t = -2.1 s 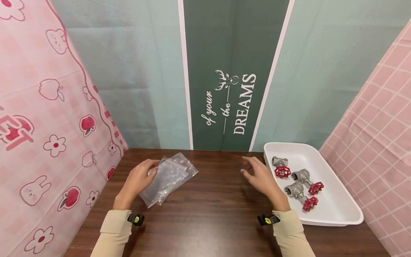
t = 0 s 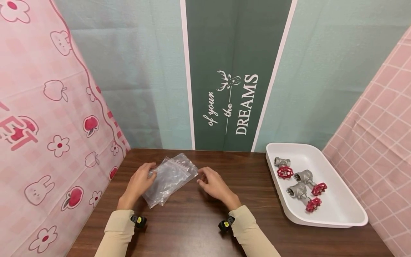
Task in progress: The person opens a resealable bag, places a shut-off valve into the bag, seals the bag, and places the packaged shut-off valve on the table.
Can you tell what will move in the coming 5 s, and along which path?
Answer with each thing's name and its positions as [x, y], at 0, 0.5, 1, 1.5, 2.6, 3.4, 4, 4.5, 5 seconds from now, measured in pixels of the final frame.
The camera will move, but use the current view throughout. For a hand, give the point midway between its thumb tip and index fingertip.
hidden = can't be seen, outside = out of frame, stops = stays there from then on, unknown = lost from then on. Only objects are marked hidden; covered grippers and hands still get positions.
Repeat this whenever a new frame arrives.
clear resealable plastic bag: [165, 183] [165, 183] [165, 183] [165, 183] [167, 185] [173, 187] [179, 186] [188, 186] [198, 185]
left hand: [157, 170] [156, 171] [155, 173] [155, 173] [159, 177] [163, 175] [169, 176] [179, 180] [189, 181]
right hand: [201, 178] [193, 181] [187, 184] [185, 186] [185, 181] [192, 179] [196, 181] [207, 180] [217, 177]

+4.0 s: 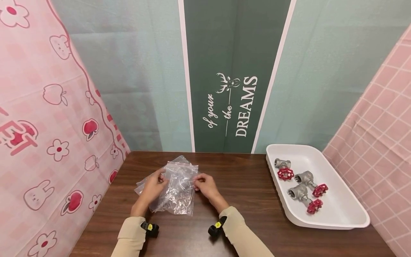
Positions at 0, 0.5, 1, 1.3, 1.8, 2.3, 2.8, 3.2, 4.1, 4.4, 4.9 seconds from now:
clear resealable plastic bag: [179, 188] [189, 189] [199, 188] [204, 188] [210, 187] [213, 186] [215, 186] [215, 184] [215, 185] stops
left hand: [169, 178] [179, 183] [189, 184] [193, 185] [199, 183] [202, 182] [203, 182] [204, 182] [200, 167] [208, 166] [214, 171]
right hand: [197, 183] [207, 182] [218, 179] [222, 179] [229, 178] [233, 176] [236, 177] [236, 179] [235, 180] [234, 182] [232, 183]

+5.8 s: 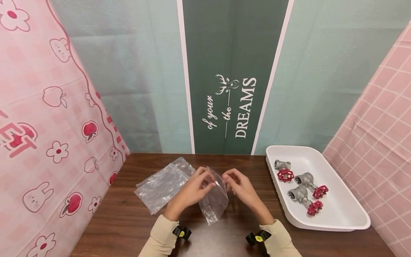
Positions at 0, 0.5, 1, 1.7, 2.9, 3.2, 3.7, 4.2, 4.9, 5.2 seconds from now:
right hand: [228, 179] [224, 183] [225, 184] [232, 183] [237, 182] [236, 182] [233, 182] [237, 178] [253, 165] [261, 160]

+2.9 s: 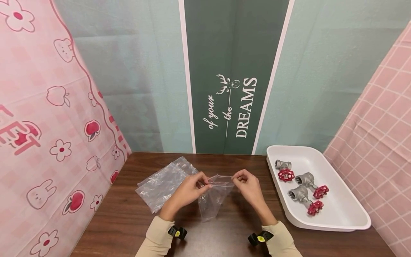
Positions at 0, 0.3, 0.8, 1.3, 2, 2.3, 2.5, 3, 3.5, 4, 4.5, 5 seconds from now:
right hand: [238, 181] [236, 181] [234, 181] [238, 177] [254, 164] [261, 160] [263, 159] [272, 156] [278, 155] [284, 155] [290, 158] [295, 163]

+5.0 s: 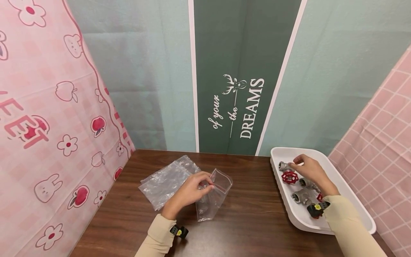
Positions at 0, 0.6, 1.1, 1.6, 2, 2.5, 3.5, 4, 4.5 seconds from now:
right hand: [299, 165] [297, 169] [296, 172] stops

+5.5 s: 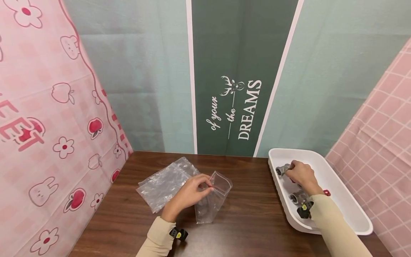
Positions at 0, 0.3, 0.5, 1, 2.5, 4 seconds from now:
metal shut-off valve with red handwheel: [287, 172] [287, 171] [287, 171] [286, 168] [281, 165] [269, 169]
right hand: [296, 174] [297, 174] [297, 173] [296, 172] [291, 169] [279, 172]

